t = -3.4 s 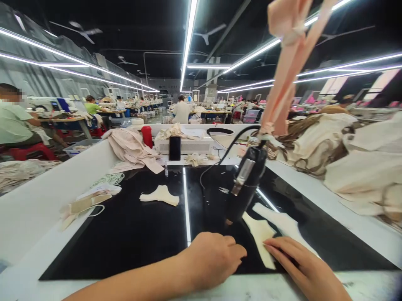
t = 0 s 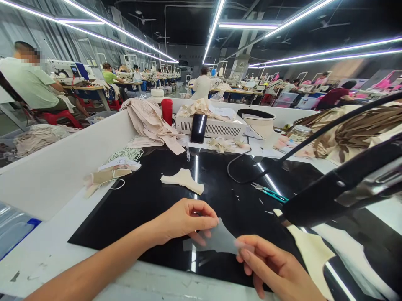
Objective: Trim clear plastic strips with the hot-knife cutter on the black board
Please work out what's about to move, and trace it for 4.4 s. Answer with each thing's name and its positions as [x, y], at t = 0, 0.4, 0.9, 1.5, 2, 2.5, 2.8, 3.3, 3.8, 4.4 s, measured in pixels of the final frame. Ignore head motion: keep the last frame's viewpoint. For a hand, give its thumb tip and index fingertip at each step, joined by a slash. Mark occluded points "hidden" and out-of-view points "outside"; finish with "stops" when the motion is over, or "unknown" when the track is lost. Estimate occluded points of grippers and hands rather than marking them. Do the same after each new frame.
clear plastic strip: [218, 238] [216, 243] [211, 239] [209, 232] stops
clear plastic strip: hidden hidden hidden hidden hidden hidden hidden [342, 234] outside [221, 228]
left hand: [224, 225]/[216, 225] [220, 224]/[210, 225] [211, 223]/[203, 225] [202, 211]/[205, 214] [204, 214]/[205, 210] [204, 215]/[207, 212] [201, 215]/[205, 211] [203, 215]/[206, 211] [205, 215]/[209, 213] [236, 246]/[226, 250]
right hand: [238, 242]/[231, 251] [236, 242]/[234, 257] [234, 246]/[238, 265] [276, 259]/[274, 268] [327, 229]/[322, 231] [309, 225]/[314, 230] [312, 224]/[316, 229] [336, 220]/[333, 223] outside/[399, 238] [225, 238]/[216, 239]

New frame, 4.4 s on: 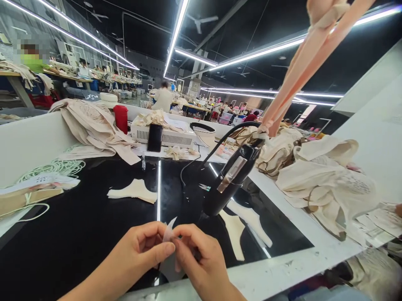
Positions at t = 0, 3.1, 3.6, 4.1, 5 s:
clear plastic strip: [170, 232] [178, 256] [185, 256] [175, 248] [168, 241]
left hand: [179, 244]/[175, 252] [175, 254]/[174, 249] [182, 261]/[180, 234] [180, 239]/[167, 246] [167, 235]/[166, 229]

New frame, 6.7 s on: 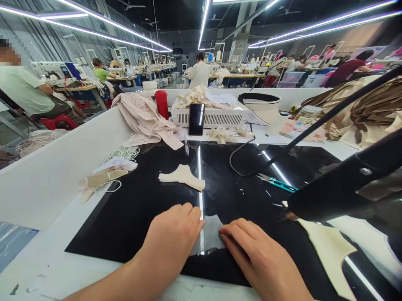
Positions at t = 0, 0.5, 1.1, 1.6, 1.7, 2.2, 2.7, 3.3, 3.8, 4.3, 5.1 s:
clear plastic strip: [211, 233] [215, 222] [223, 234] [237, 249] [237, 249] [237, 249] [237, 249] [237, 249] [237, 249] [235, 245] [241, 252]
black hot-knife cutter: [355, 184] [355, 184] [355, 184] [355, 184] [377, 171] [331, 175] [313, 173] [304, 172] [289, 171] [382, 190] hidden
left hand: [196, 218]/[192, 230] [214, 240]/[221, 240] [213, 243]/[219, 240] [217, 253]/[223, 260] [217, 253]/[222, 257] [221, 249]/[224, 253] [224, 252]/[226, 252] [224, 253]/[225, 249] [226, 253]/[225, 250] [237, 265]/[232, 249] [235, 262]/[233, 249]
right hand: [227, 234]/[222, 237] [227, 235]/[221, 237] [241, 243]/[230, 234] unknown

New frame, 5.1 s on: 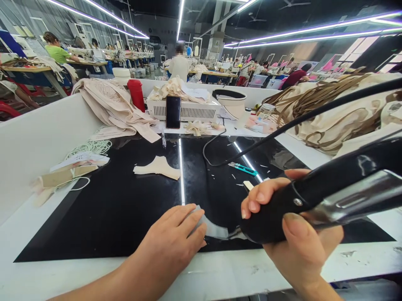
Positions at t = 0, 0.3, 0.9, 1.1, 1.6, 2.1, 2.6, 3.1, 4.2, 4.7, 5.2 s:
clear plastic strip: [210, 227] [223, 232] [222, 231] [222, 231] [223, 232] [222, 231] [222, 231] [225, 231] [223, 230] [198, 228] [198, 228]
black hot-knife cutter: [330, 194] [330, 187] [324, 185] [325, 185] [336, 181] [330, 179] [326, 179] [325, 180] [331, 186] [327, 183] [293, 197]
left hand: [206, 236]/[204, 227] [221, 232]/[221, 226] [218, 231]/[213, 238] [217, 233]/[213, 239] [216, 234]/[214, 242] [216, 235]/[215, 241] [216, 235]/[216, 240] [225, 241]/[227, 237] [222, 241]/[225, 238] [187, 232]/[194, 223] [169, 245]/[172, 234]
right hand: [282, 209]/[289, 176] [281, 207]/[290, 176] [283, 208]/[289, 176] [281, 208]/[289, 176] [287, 199]/[298, 170] [283, 196]/[295, 168] [282, 195]/[292, 168] [278, 196]/[289, 169] [283, 201]/[294, 173] [279, 202]/[290, 173] [282, 210]/[284, 170]

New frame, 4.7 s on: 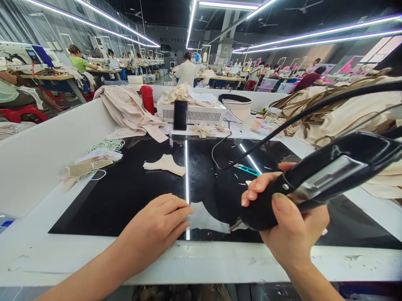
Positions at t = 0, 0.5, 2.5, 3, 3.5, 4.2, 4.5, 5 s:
black hot-knife cutter: [317, 178] [279, 191] hidden hidden hidden [243, 157] [236, 157] [231, 154]
left hand: [189, 220]/[196, 214] [172, 233]/[175, 224] unknown

